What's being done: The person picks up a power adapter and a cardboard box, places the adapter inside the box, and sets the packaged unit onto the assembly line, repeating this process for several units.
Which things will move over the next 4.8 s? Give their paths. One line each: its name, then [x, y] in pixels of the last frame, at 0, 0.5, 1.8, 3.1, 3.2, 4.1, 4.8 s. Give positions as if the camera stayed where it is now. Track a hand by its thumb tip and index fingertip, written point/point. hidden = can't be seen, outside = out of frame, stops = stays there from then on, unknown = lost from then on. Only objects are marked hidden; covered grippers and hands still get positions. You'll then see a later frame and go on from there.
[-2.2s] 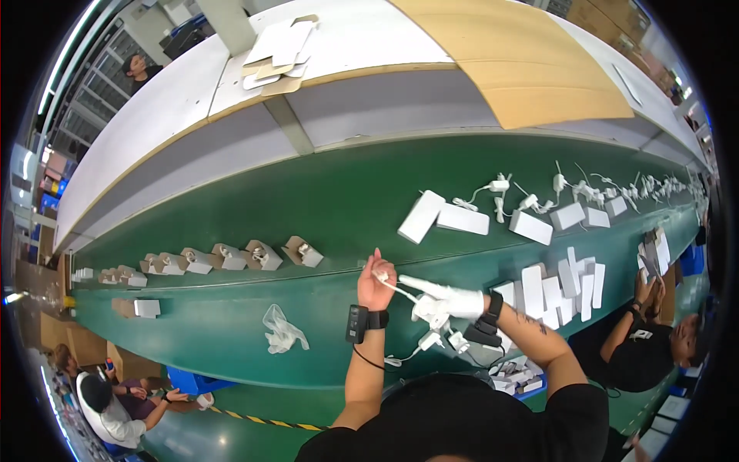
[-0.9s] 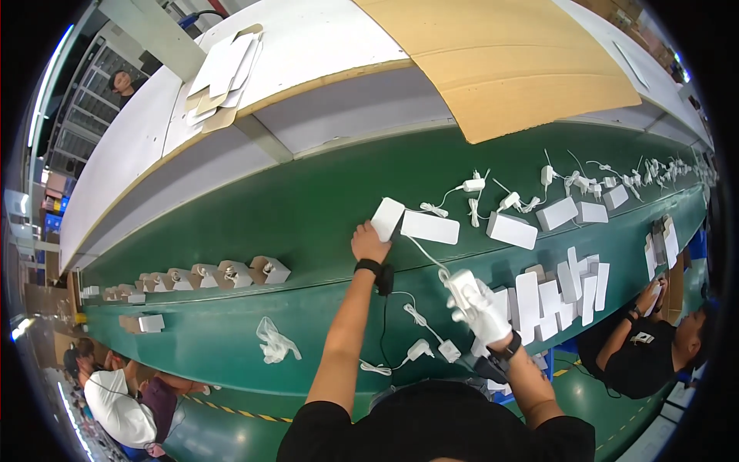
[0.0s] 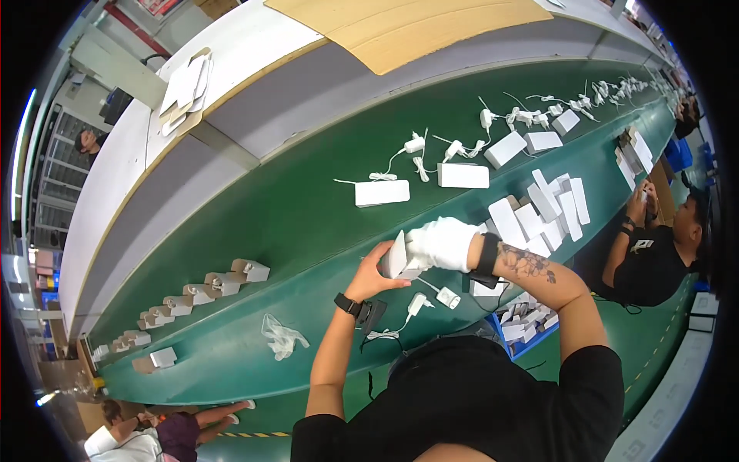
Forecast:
small white cardboard box: [398, 259] [362, 235] [293, 256] stops
small white cardboard box: [382, 192] [382, 192] [382, 192] [419, 247] [422, 247] [326, 227] [326, 227]
white power adapter with cable: [418, 249] [361, 232] [296, 250] stops
white power adapter with cable: [415, 144] [415, 144] [437, 250] [432, 245] [434, 244] [327, 226] [327, 226]
white power adapter with cable: [454, 149] [454, 149] [454, 149] [454, 149] [454, 149] [429, 165] [462, 248]
left hand: [410, 284]/[401, 242] [369, 250]/[349, 224] [415, 229]/[427, 220] [431, 272]/[425, 230] [435, 271]/[427, 231] [344, 225]/[313, 221] [416, 216]/[430, 206]
right hand: [418, 264]/[416, 254] [393, 206]/[390, 200] [438, 261]/[433, 243] [432, 255]/[435, 248] [434, 252]/[438, 243] [425, 165]/[435, 166] [462, 256]/[453, 239]

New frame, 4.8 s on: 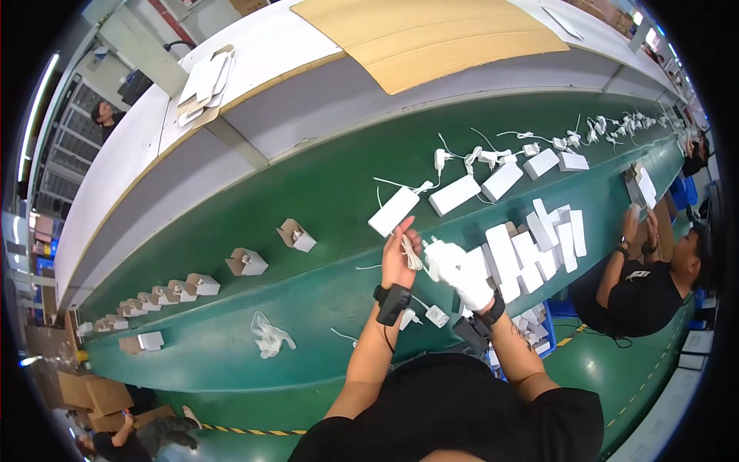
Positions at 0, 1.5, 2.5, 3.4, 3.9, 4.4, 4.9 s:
small white cardboard box: [394, 210] [390, 266] [389, 289] [385, 248] [323, 238] stops
white power adapter with cable: [438, 256] [423, 282] [393, 310] [392, 243] [323, 235] stops
white power adapter with cable: [440, 158] [440, 158] [440, 158] [440, 158] [411, 173] [450, 268] [458, 233]
left hand: [393, 227]/[411, 221] [399, 289]/[387, 246] [401, 314]/[397, 273] [397, 262]/[386, 236] [329, 247]/[308, 244] [409, 235]/[422, 230] [431, 233]/[418, 218]
right hand: [438, 267]/[430, 250] [437, 275]/[420, 270] [417, 302]/[407, 288] [395, 251]/[395, 246] [404, 184]/[415, 176] [445, 271]/[441, 250] [448, 240]/[450, 227]

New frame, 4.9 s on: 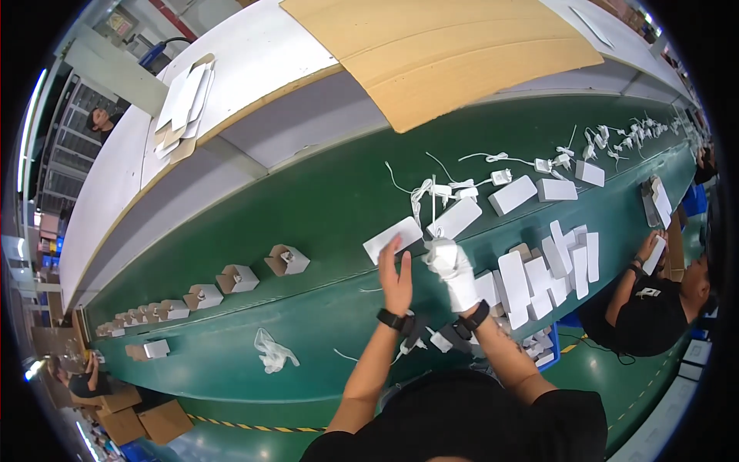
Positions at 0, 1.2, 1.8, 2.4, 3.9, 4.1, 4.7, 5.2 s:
small white cardboard box: [393, 239] [403, 305] [324, 244] stops
small white cardboard box: [455, 219] [455, 219] [455, 219] [455, 219] [455, 219] [455, 219] [449, 244] [474, 271]
white power adapter with cable: [440, 254] [420, 306] [325, 242] stops
white power adapter with cable: [466, 193] [466, 193] [454, 200] [438, 199] [475, 296] [467, 283] [557, 233] [508, 267]
left hand: [412, 253]/[396, 234] [418, 320]/[411, 277] [342, 249]/[314, 236] [358, 293]/[325, 276] [467, 281]/[470, 266] [452, 269]/[455, 254] [445, 277]/[431, 239] [469, 304]/[461, 255]
right hand: [433, 261]/[435, 244] [415, 299]/[419, 291] [440, 200]/[453, 204] [426, 197]/[436, 200] [473, 310]/[453, 286] [460, 310]/[446, 282] [550, 257]/[522, 247] [497, 273]/[482, 266]

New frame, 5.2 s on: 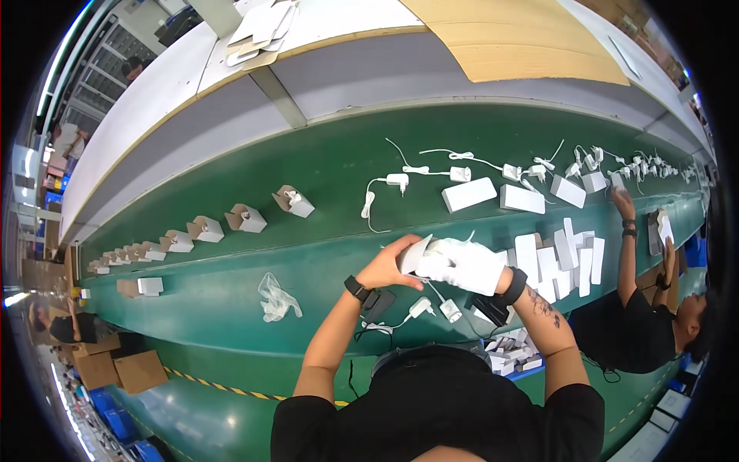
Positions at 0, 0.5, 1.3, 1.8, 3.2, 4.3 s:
small white cardboard box: [412, 256] [421, 254] [443, 252] [404, 235] [331, 214] [331, 214]
small white cardboard box: [469, 194] [469, 194] [469, 194] [469, 194] [469, 194] [504, 208]
white power adapter with cable: [436, 261] [486, 228] [464, 244] [414, 228] [333, 210] [333, 210]
white power adapter with cable: [397, 179] [397, 179] [397, 179] [397, 179] [494, 234] [583, 228]
left hand: [418, 289]/[423, 239] [431, 286]/[431, 233] [456, 288]/[453, 239] [420, 251]/[403, 220] [431, 214]/[447, 205] [500, 237]/[492, 204]
right hand: [442, 265]/[433, 254] [517, 231]/[467, 224] [465, 260]/[461, 253] [417, 234]/[415, 232] [505, 239]/[491, 224] [576, 241]/[567, 234]

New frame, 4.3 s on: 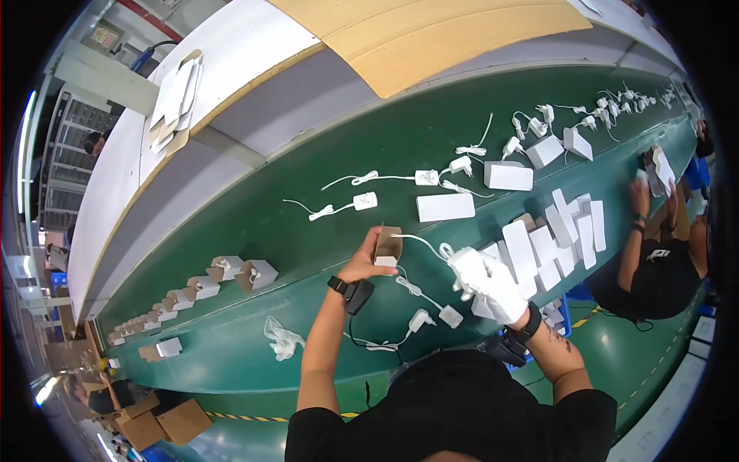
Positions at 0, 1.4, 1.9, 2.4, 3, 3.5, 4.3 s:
small white cardboard box: [387, 246] [302, 250] stops
small white cardboard box: [446, 207] [446, 207] [446, 207] [446, 207] [443, 206] [459, 227] [428, 231]
white power adapter with cable: [466, 266] [301, 248] [301, 242] stops
white power adapter with cable: [365, 201] [361, 203] [468, 246] [484, 248] [516, 224] [532, 234] [438, 222]
left hand: [396, 269]/[390, 231] [327, 248]/[295, 238] [399, 253]/[426, 234] [448, 226]/[462, 213] [453, 199]/[441, 186] [471, 252]/[458, 210] [443, 239]/[420, 211]
right hand: [465, 276]/[458, 265] [359, 203]/[358, 185] [475, 230]/[463, 244] [479, 240]/[479, 235] [515, 233]/[494, 219] [541, 235]/[513, 238] [443, 230]/[433, 222]

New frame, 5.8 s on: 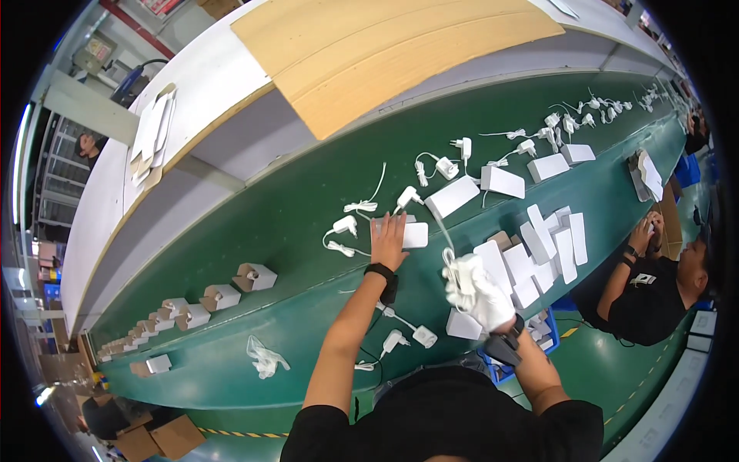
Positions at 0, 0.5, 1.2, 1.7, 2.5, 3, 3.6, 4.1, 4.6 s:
small white cardboard box: [402, 234] [403, 268] [374, 277] [298, 259] stops
small white cardboard box: [453, 196] [453, 196] [453, 196] [453, 196] [453, 196] [460, 196] [466, 243] [351, 223] [361, 222]
white power adapter with cable: [464, 277] [455, 289] [382, 274] [296, 256] stops
white power adapter with cable: [345, 225] [345, 225] [345, 225] [353, 222] [465, 267] [531, 223] [488, 238] [353, 219] [360, 220]
white power adapter with cable: [408, 196] [408, 196] [408, 196] [408, 196] [408, 196] [408, 196] [408, 196] [401, 205] [473, 229]
left hand: [413, 249]/[402, 219] [405, 295]/[411, 251] [396, 293]/[382, 259] [316, 262]/[289, 247] [416, 240]/[434, 231] [461, 210]/[443, 185] [462, 271]/[459, 227] [372, 230]/[342, 216] [438, 245]/[457, 247]
right hand: [477, 270]/[457, 260] [473, 280]/[443, 282] [393, 284]/[389, 277] [355, 230]/[350, 226] [452, 280]/[453, 260] [524, 237]/[512, 221] [479, 254]/[481, 242] [404, 216]/[413, 205] [478, 227]/[465, 216]

